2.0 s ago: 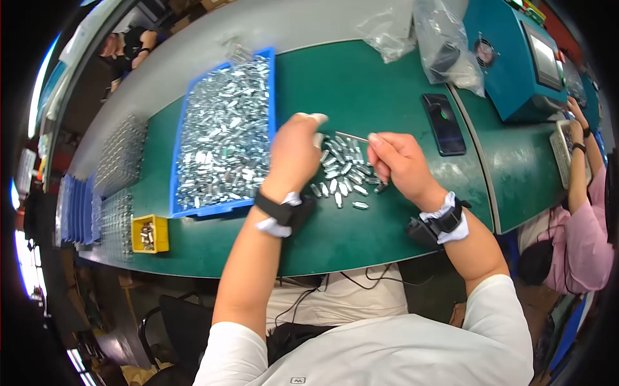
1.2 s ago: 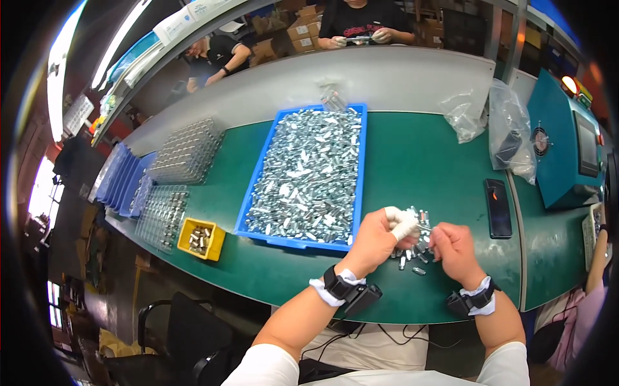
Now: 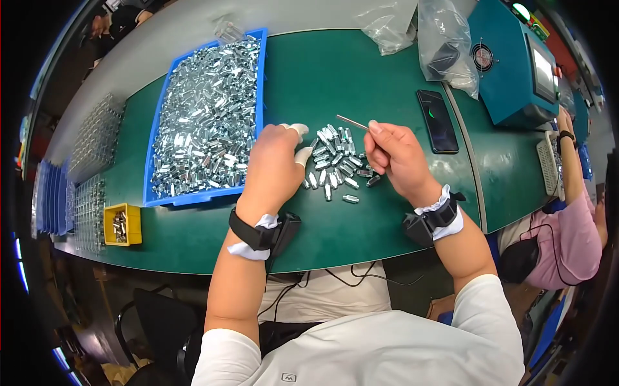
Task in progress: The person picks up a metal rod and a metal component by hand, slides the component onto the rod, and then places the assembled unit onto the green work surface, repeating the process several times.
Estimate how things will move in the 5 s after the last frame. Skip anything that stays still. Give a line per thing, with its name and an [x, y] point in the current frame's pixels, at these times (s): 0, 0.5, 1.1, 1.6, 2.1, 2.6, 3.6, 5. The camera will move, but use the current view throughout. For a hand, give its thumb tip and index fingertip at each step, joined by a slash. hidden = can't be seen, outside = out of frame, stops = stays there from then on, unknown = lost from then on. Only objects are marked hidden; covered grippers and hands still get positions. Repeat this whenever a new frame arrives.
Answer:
thin metal rod: [356, 124] [362, 146] [363, 192] [396, 216] [427, 221] [413, 192] [382, 121] [399, 214]
small silver metal component: hidden [315, 139] [339, 187] [380, 213] [413, 220] [395, 187] hidden hidden
small silver metal component: hidden hidden hidden hidden hidden hidden [326, 132] [387, 212]
left hand: [303, 146]/[306, 132] [320, 150]/[324, 138] [339, 192]/[341, 183] [384, 214]/[382, 216] [428, 223]/[425, 220] [412, 197]/[412, 189] [326, 133]/[326, 119] [391, 209]/[387, 220]
right hand: [374, 122]/[371, 151] [379, 145]/[375, 172] [379, 192]/[380, 212] [406, 216]/[406, 235] [437, 220]/[436, 239] [425, 188]/[422, 212] [403, 119]/[395, 147] [406, 210]/[405, 230]

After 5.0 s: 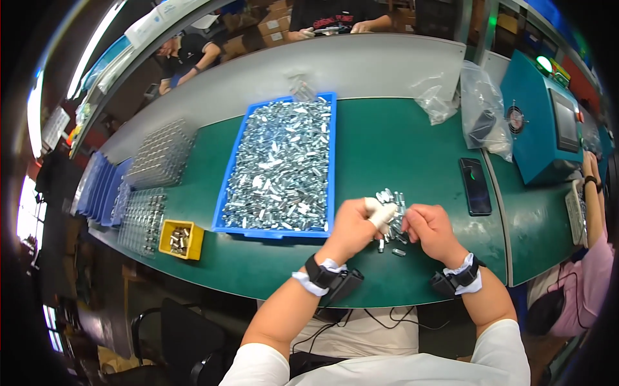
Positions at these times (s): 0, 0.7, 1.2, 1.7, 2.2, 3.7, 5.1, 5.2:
thin metal rod: [400, 214] [400, 194] [355, 133] [348, 135] [351, 150] [345, 137] [327, 160] [326, 161]
small silver metal component: [389, 212] [385, 191] [279, 146] hidden hidden hidden hidden hidden
left hand: [392, 210]/[389, 220] [386, 189]/[384, 188] [296, 145]/[291, 131] [319, 155]/[318, 147] [327, 154]/[332, 144] [266, 123]/[257, 111] [318, 161]/[323, 156] [317, 163]/[321, 158]
right hand: [408, 210]/[407, 230] [411, 192]/[409, 215] [372, 129]/[373, 155] [363, 129]/[367, 155] [364, 143]/[372, 167] [362, 135]/[359, 159] [344, 160]/[347, 170] [342, 162]/[345, 172]

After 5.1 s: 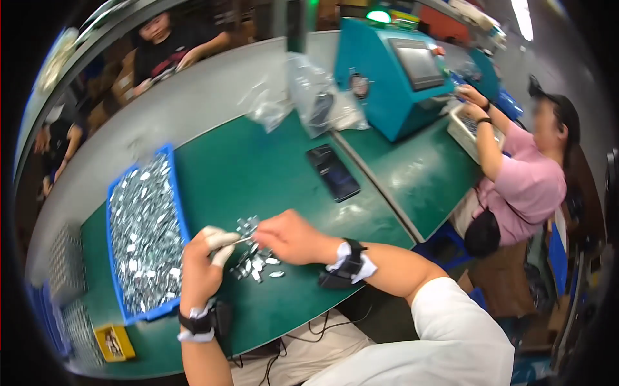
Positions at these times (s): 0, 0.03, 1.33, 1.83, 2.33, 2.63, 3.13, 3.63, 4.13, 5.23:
thin metal rod: [246, 239] [245, 241] [258, 223] [258, 226] [262, 224] [262, 231] [262, 239] [265, 215] [263, 228] [269, 229]
small silver metal component: hidden hidden hidden [251, 240] [239, 231] [242, 237] [250, 246] hidden hidden hidden
small silver metal component: hidden hidden hidden hidden hidden hidden hidden hidden [247, 255] [240, 238]
left hand: [238, 243]/[241, 237] [238, 245]/[240, 239] [246, 252]/[243, 242] [248, 248]/[248, 241] [239, 237]/[238, 230] [243, 239]/[244, 236] [263, 246]/[261, 244] [198, 222]/[194, 214] [245, 262]/[242, 251] [246, 240]/[245, 231]
right hand: [262, 236]/[267, 244] [260, 238]/[266, 246] [271, 217]/[279, 238] [271, 219]/[283, 238] [275, 217]/[289, 236] [273, 222]/[287, 236] [268, 234]/[283, 253] [278, 206]/[289, 230] [271, 215]/[291, 240] [278, 217]/[298, 241]

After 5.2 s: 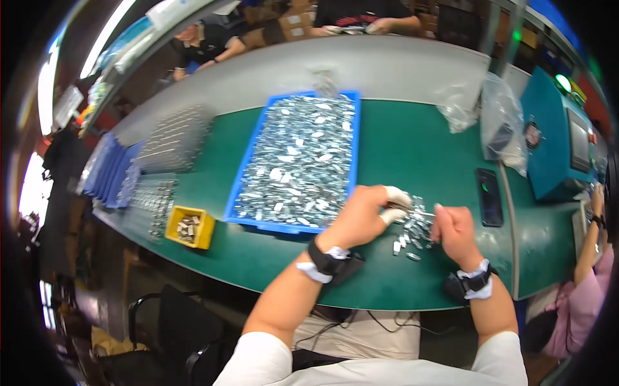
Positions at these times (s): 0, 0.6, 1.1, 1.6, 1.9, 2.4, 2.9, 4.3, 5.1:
thin metal rod: [424, 213] [424, 218] [422, 220] [422, 222] [428, 198] [423, 205] [423, 205] [420, 215] [426, 205]
small silver metal component: [399, 207] [405, 209] [408, 220] [411, 220] hidden hidden hidden hidden hidden
small silver metal component: hidden hidden [358, 212] [358, 212] [358, 212] [376, 206] [396, 198] [407, 214] hidden
left hand: [402, 211]/[407, 203] [417, 213]/[415, 218] [419, 227]/[416, 221] [418, 223]/[418, 217] [356, 173]/[351, 160] [348, 212]/[363, 200] [391, 194]/[396, 192] [419, 217]/[419, 210] [378, 180]/[374, 168]
right hand: [438, 207]/[439, 236] [430, 215]/[429, 237] [431, 211]/[431, 239] [428, 212]/[429, 240] [444, 193]/[441, 223] [441, 199]/[439, 229] [442, 198]/[438, 227] [432, 207]/[431, 235] [441, 199]/[438, 227]

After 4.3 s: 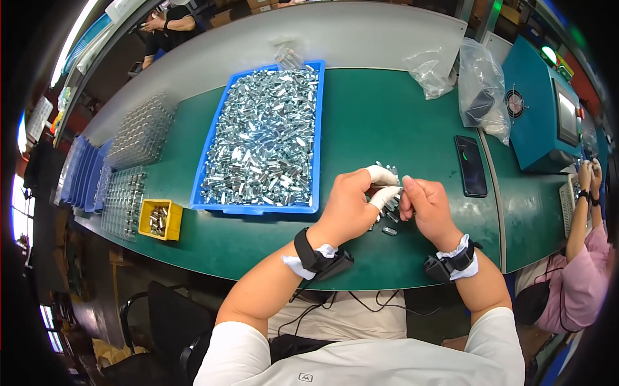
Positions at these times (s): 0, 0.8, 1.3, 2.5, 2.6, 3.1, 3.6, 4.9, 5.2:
thin metal rod: [395, 187] [400, 176] [400, 178] [395, 193] [396, 196] [403, 172] [401, 173] [395, 192] [397, 194]
small silver metal component: [372, 192] [372, 192] [369, 169] [380, 189] [382, 194] hidden hidden hidden hidden
left hand: [393, 190]/[392, 183] [346, 153]/[340, 139] [364, 178]/[371, 159] [390, 190]/[385, 192] [394, 196]/[389, 195] [345, 148]/[340, 139] [372, 195]/[380, 184] [393, 194]/[385, 199] [396, 200]/[391, 194]
right hand: [407, 178]/[409, 208] [417, 170]/[416, 200] [418, 172]/[416, 201] [401, 188]/[403, 211] [402, 186]/[402, 214] [419, 168]/[414, 198] [420, 166]/[414, 197] [406, 183]/[408, 212] [406, 180]/[411, 212]

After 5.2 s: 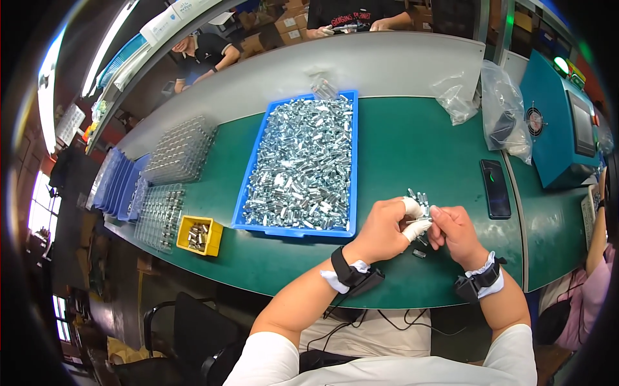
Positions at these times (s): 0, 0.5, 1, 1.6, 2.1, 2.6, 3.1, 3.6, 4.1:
thin metal rod: [426, 219] [435, 194] [432, 193] [425, 201] [421, 203] [422, 215] [423, 202] [429, 195] [425, 201]
small silver metal component: [412, 221] [366, 161] hidden hidden hidden hidden hidden hidden hidden
small silver metal component: hidden hidden [407, 202] [405, 195] [409, 201] [410, 215] [398, 190] hidden hidden
small silver metal component: [402, 246] [402, 246] [402, 246] [402, 246] [402, 246] [402, 246] [402, 246] [400, 243] [402, 197]
left hand: [425, 225]/[420, 219] [361, 166]/[360, 161] [405, 209]/[410, 196] [397, 190]/[401, 185] [406, 199]/[409, 196] [419, 220]/[416, 217] [392, 189]/[393, 187] [397, 247]/[402, 230] [397, 203]/[396, 193]
right hand: [434, 207]/[438, 236] [451, 188]/[449, 217] [449, 188]/[445, 217] [441, 195]/[437, 224] [436, 200]/[432, 225] [431, 208]/[430, 234] [437, 198]/[435, 226] [445, 191]/[440, 219] [441, 196]/[437, 223]

